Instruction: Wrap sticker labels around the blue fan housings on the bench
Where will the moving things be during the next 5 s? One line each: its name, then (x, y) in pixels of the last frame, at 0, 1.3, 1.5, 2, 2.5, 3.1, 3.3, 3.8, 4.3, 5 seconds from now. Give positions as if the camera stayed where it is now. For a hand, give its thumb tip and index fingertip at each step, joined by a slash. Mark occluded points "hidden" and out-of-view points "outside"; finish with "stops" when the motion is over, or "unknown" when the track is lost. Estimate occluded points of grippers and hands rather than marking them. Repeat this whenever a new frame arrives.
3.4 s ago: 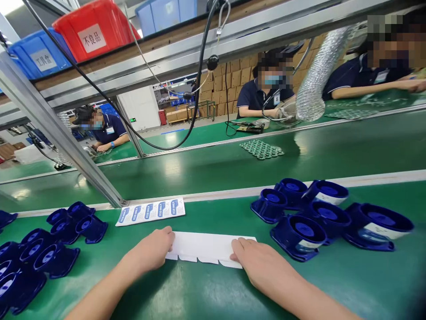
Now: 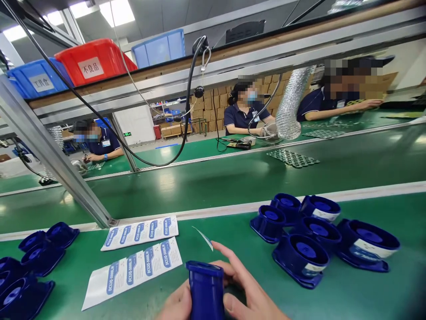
blue and white sticker label: (203, 237) (210, 230) (218, 237) (217, 269) (221, 280) (217, 283) (217, 284) stops
blue fan housing: (206, 292) (200, 285) (195, 280) (186, 270) (188, 270) (192, 272) stops
left hand: (188, 287)/(217, 277) (185, 269)/(202, 270) (181, 266)/(194, 263) (178, 262)/(174, 243) (186, 269)/(181, 245) (190, 273)/(186, 249) stops
right hand: (229, 296)/(210, 243) outside/(219, 242) (229, 270)/(228, 248) (225, 267)/(230, 279) (227, 270)/(232, 287) (223, 272)/(231, 292) (223, 274)/(231, 295) (221, 276)/(231, 297) stops

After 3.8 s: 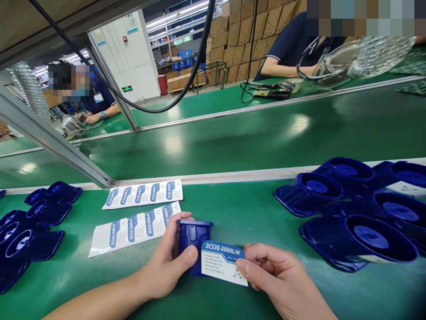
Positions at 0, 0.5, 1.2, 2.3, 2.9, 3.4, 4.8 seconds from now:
left hand: (194, 248)/(191, 217) (194, 249)/(190, 217) (194, 248)/(190, 217) (194, 249)/(190, 217) (194, 250)/(190, 218) (193, 249)/(190, 218) (191, 260)/(191, 227)
right hand: (236, 257)/(243, 273) (236, 256)/(242, 273) (233, 255)/(242, 272) (231, 256)/(239, 269) (232, 254)/(238, 269) (229, 255)/(236, 266) (234, 242)/(228, 226)

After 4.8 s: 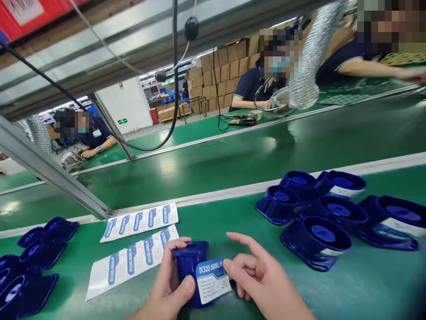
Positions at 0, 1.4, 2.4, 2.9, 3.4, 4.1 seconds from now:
blue and white sticker label: (213, 279) (233, 302) (207, 257) (210, 274) (212, 286) (214, 300)
blue fan housing: (194, 273) (211, 288) (201, 262) (206, 279) (207, 288) (209, 297)
left hand: (189, 278)/(187, 247) (206, 308)/(201, 262) (204, 286)/(187, 251) (202, 296)/(193, 251) (205, 301)/(203, 280) (211, 309)/(202, 289)
right hand: (223, 255)/(220, 243) outside/(212, 263) (216, 302)/(217, 233) (218, 300)/(210, 254) (217, 313)/(210, 268) outside/(217, 285)

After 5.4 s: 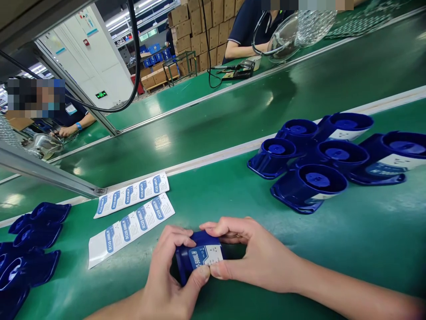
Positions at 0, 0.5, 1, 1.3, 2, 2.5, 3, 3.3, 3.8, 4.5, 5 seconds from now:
blue and white sticker label: (206, 258) (208, 264) (207, 261) (210, 268) (208, 276) (211, 282) (207, 253) (205, 257) (211, 259) (206, 251) (204, 254)
blue fan housing: (199, 255) (200, 257) (199, 258) (200, 263) (200, 269) (202, 272) (196, 252) (197, 253) (199, 253) (195, 247) (194, 246)
left hand: (204, 265)/(195, 248) (210, 272)/(196, 247) (208, 266)/(199, 249) (206, 263)/(198, 255) (196, 243)/(197, 241) (186, 311)/(197, 244) (192, 261)/(195, 245) (194, 261)/(198, 248) (184, 264)/(205, 261) (189, 255)/(198, 245) (188, 256)/(201, 244)
right hand: (212, 275)/(215, 248) (214, 284)/(213, 251) (213, 278)/(214, 254) (211, 271)/(220, 260) (206, 247)/(215, 254) (220, 308)/(201, 253) (217, 261)/(205, 242) (217, 256)/(207, 251) (222, 250)/(218, 259) (214, 242)/(201, 239) (218, 241)/(214, 254)

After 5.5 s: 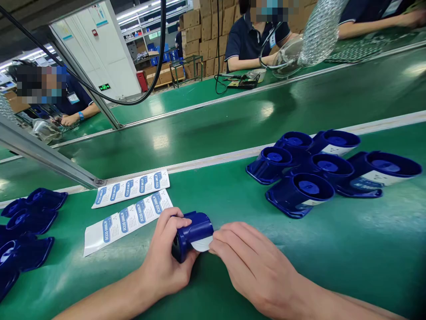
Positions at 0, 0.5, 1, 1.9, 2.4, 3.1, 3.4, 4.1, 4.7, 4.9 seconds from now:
blue and white sticker label: (202, 244) (196, 235) (200, 238) (202, 243) (204, 247) (203, 244) (204, 244) (203, 240) (208, 249) (204, 244)
blue fan housing: (192, 235) (188, 234) (194, 237) (196, 239) stops
left hand: (192, 245)/(191, 225) (193, 243)/(184, 220) (197, 250)/(190, 221) (202, 252)/(202, 223) (204, 253)/(205, 225) (203, 252)/(203, 230) (203, 251)/(202, 230) (207, 248)/(198, 235) (202, 231)/(197, 229) (197, 226)/(195, 219)
right hand: (225, 248)/(212, 252) (208, 242)/(207, 207) (205, 249)/(197, 215) (203, 253)/(196, 217) (205, 255)/(197, 219) (206, 254)/(197, 220) (206, 253)/(197, 219) (207, 254)/(197, 218) (203, 227)/(207, 237) (199, 252)/(204, 237)

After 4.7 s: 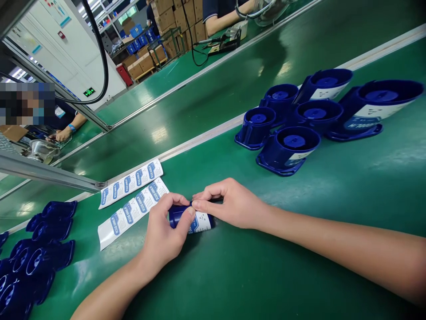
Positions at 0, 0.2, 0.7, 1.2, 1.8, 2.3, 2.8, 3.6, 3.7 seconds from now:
blue and white sticker label: (199, 222) (196, 219) (195, 223) (198, 229) (199, 230) (199, 231) (191, 224) (188, 226) (184, 225)
blue fan housing: (191, 219) (189, 217) (189, 219) (192, 225) (193, 224) (193, 224) (182, 215) stops
left hand: (192, 208)/(189, 208) (187, 204)/(185, 198) (182, 205)/(184, 201) (184, 209)/(187, 203) (184, 210)/(186, 203) (185, 213)/(187, 206) (169, 240)/(163, 200) (175, 219)/(175, 206) (175, 215)/(173, 202)
right hand: (190, 204)/(199, 212) (191, 226)/(196, 213) (194, 236)/(201, 212) (188, 208)/(204, 211) (203, 222)/(194, 214) (201, 223)/(194, 217) (196, 210)/(181, 202) (189, 217)/(178, 213) (187, 222)/(177, 210)

